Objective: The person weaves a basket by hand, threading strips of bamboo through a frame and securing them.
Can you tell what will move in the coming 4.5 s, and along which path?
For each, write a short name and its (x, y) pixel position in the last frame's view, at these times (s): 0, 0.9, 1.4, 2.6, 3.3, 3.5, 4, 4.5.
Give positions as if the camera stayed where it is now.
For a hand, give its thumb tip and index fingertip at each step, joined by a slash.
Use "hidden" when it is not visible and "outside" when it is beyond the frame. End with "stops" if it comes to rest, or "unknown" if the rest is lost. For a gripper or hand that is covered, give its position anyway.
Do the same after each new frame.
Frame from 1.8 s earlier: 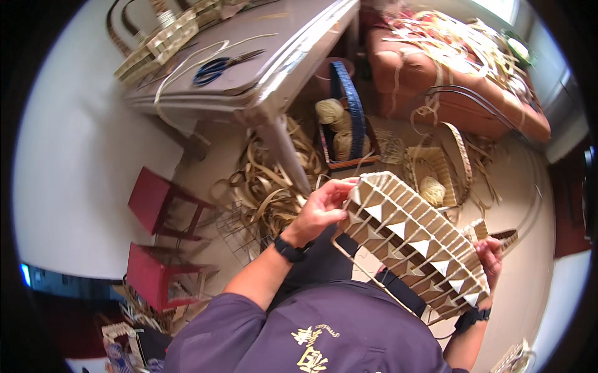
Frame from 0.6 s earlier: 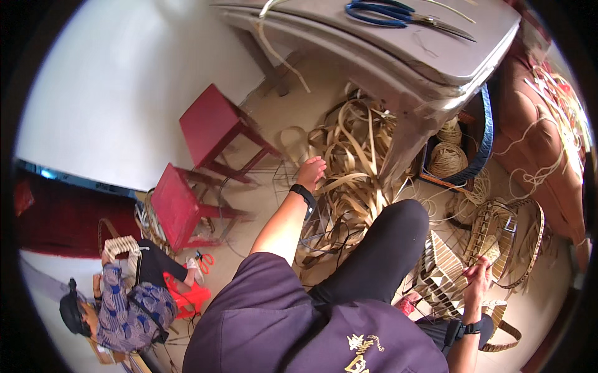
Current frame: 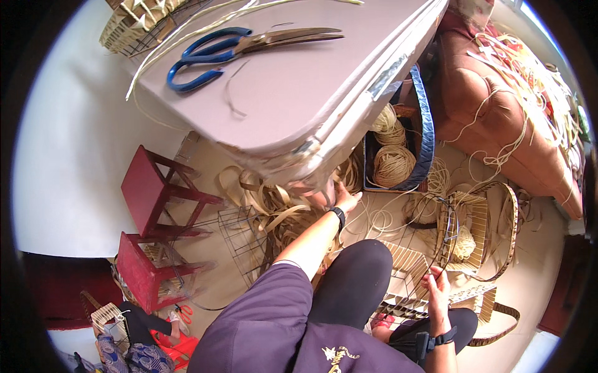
partly woven basket with bare wire handle: (409, 278) (421, 287) stops
long flat brown bamboo strip: (348, 177) (401, 184) (442, 321) (472, 353) (448, 323) (454, 325) (417, 276) (454, 308)
left hand: (370, 202)/(346, 188) (428, 245)/(421, 248) (386, 320)/(390, 314) (449, 367)/(456, 356) (452, 349)/(450, 342) (408, 332)/(406, 318) (445, 336)/(442, 330) (383, 281)/(375, 278)
right hand: (437, 280)/(437, 273) (448, 252)/(454, 238) (514, 330)/(514, 327) outside (468, 340)/(466, 337) (479, 334)/(478, 331) (465, 340)/(472, 317) (476, 344)/(480, 333)

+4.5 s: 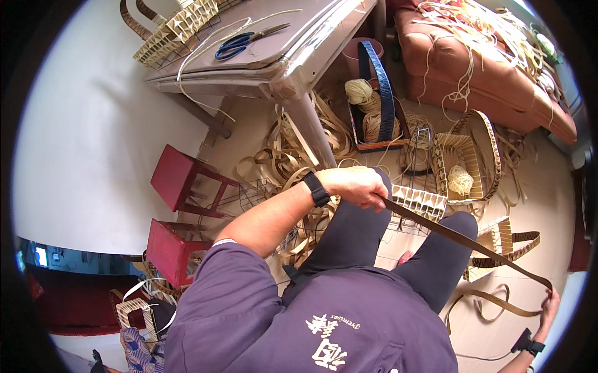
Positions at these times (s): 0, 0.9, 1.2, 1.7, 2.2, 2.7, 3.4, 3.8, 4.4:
partly woven basket with bare wire handle: (418, 205) (418, 205) (423, 211) (434, 235) (429, 269) (444, 271) (480, 254) (485, 248) (506, 251)
long flat brown bamboo strip: (464, 241) (490, 250) (482, 246) (468, 217) (429, 217) (427, 211) (430, 215) (423, 217) (425, 213)
left hand: (388, 217)/(382, 218) (412, 195)/(405, 181) (413, 204)/(408, 208) (419, 204)/(414, 211) (420, 215)/(433, 216) (416, 208)/(409, 203) (428, 219)/(428, 214) (422, 215)/(412, 212) (427, 228)/(430, 189)
right hand: (502, 286)/(502, 272) (490, 270)/(488, 262) (483, 265)/(479, 263) (480, 241)/(477, 235) (444, 235)/(439, 230) (448, 230)/(450, 225) (439, 234)/(438, 229) (436, 231)/(439, 227) (439, 236)/(440, 231)

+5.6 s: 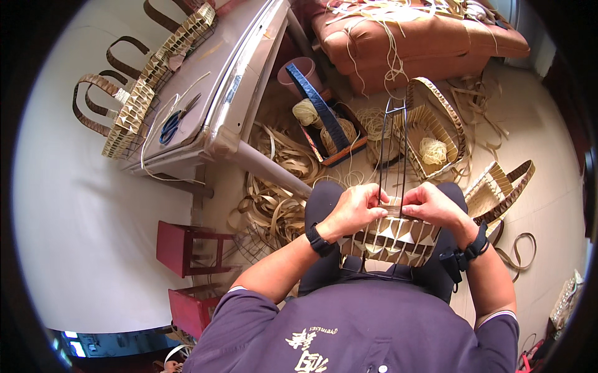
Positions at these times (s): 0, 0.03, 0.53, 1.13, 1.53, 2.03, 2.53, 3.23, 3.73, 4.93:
long flat brown bamboo strip: (393, 206) (394, 206) (404, 201) (436, 186) (416, 192) (433, 175) (397, 169) (407, 174) (378, 187) (345, 197)
left hand: (390, 219)/(390, 208) (391, 220)/(389, 208) (407, 221)/(409, 199) (421, 216)/(422, 206) (400, 237)/(397, 218) (410, 197)/(411, 166) (375, 179)/(370, 174) (365, 192)/(370, 167) (313, 192)/(313, 184) (232, 246)/(228, 249)
right hand: (410, 214)/(409, 215) (410, 214)/(409, 216) (422, 216)/(423, 209) (459, 234)/(456, 234) (415, 209)/(413, 200) (413, 197)/(414, 204) (417, 206)/(427, 213) (413, 206)/(423, 210) (412, 211)/(420, 216) (411, 208)/(417, 211)

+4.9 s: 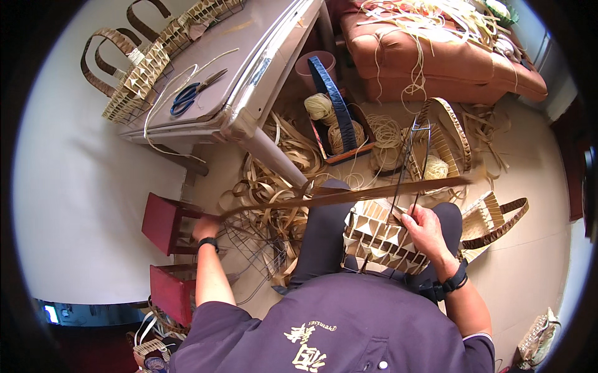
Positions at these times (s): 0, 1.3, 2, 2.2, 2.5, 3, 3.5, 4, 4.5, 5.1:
partly woven basket with bare wire handle: (383, 241) (388, 236) (382, 238) (387, 244) (388, 246) (389, 242) (389, 239) (388, 241) (389, 241) (399, 242)
long flat brown bamboo strip: (346, 197) (367, 175) (365, 193) (353, 182) (379, 170) (372, 169) (397, 154) (422, 194) (401, 181) (438, 197)
left hand: (222, 226)/(217, 229) (383, 197)/(381, 193) (368, 196)/(379, 207) (401, 210)/(397, 225) (412, 218)/(410, 215) (398, 212)/(393, 211) (394, 214)/(393, 185) (392, 215)/(383, 215) (394, 210)/(390, 179) (408, 218)/(399, 184)
right hand: (411, 220)/(415, 224) (408, 216)/(414, 222) (396, 211)/(403, 220) (393, 223)/(405, 219) (407, 208)/(406, 209) (410, 207)/(412, 190) (433, 198)/(433, 194) (502, 243)/(504, 238) (463, 203)/(454, 176) (518, 251)/(518, 246)

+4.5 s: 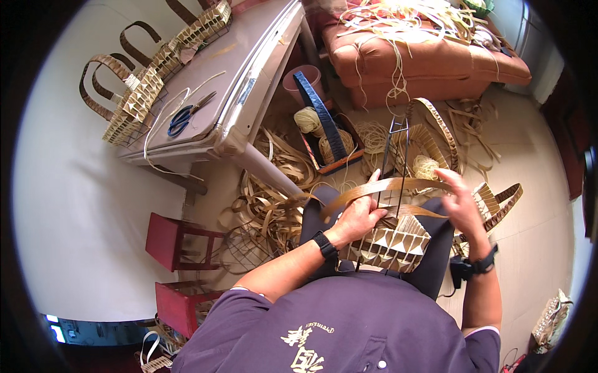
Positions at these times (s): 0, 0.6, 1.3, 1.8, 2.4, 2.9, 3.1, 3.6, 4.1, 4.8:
long flat brown bamboo strip: (392, 184) (432, 197) (406, 183) (433, 211) (430, 156) (416, 209) (403, 209) (419, 215) (409, 204) (423, 188)
left hand: (388, 213)/(382, 184) (402, 220)/(391, 187) (402, 216)/(388, 177) (407, 217)/(389, 177) (399, 217)/(390, 183) (395, 218)/(398, 214) (396, 219)/(398, 215) (427, 234)/(416, 220) (398, 214)/(398, 209) (402, 215)/(419, 193)
right hand: (455, 200)/(444, 173) (519, 242)/(518, 237) (464, 201)/(467, 204) (474, 199)/(474, 183) (508, 220)/(504, 220) (447, 212)/(445, 199) (422, 212)/(425, 218) (427, 229)/(432, 225) (418, 214)/(429, 179) (410, 203)/(409, 214)

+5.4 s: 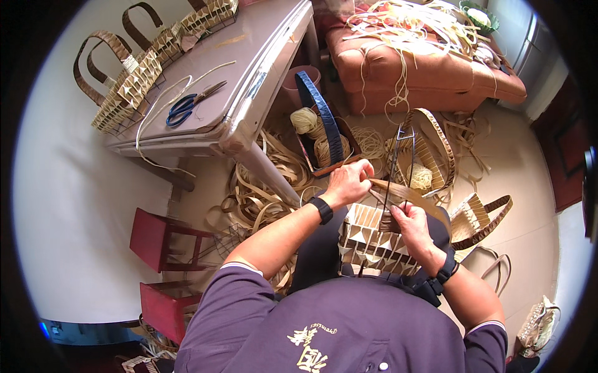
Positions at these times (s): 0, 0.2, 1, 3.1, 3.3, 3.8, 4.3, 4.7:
long flat brown bamboo strip: (400, 190) (364, 172) (359, 188) (305, 190) (314, 211) (372, 200) (355, 193) (359, 178)
left hand: (373, 191)/(375, 183) (318, 173)/(316, 174) (289, 186)/(291, 189) (195, 243)/(192, 244) (238, 221)/(237, 217) (368, 201)/(373, 208) (351, 191)/(365, 191) (407, 206)/(403, 218)
right hand: (398, 210)/(397, 218) (393, 211)/(394, 219) (395, 216)/(393, 219) (390, 216)/(392, 222) (395, 215)/(396, 220) (397, 212)/(399, 218) (398, 204)/(396, 213) (396, 210)/(393, 206)

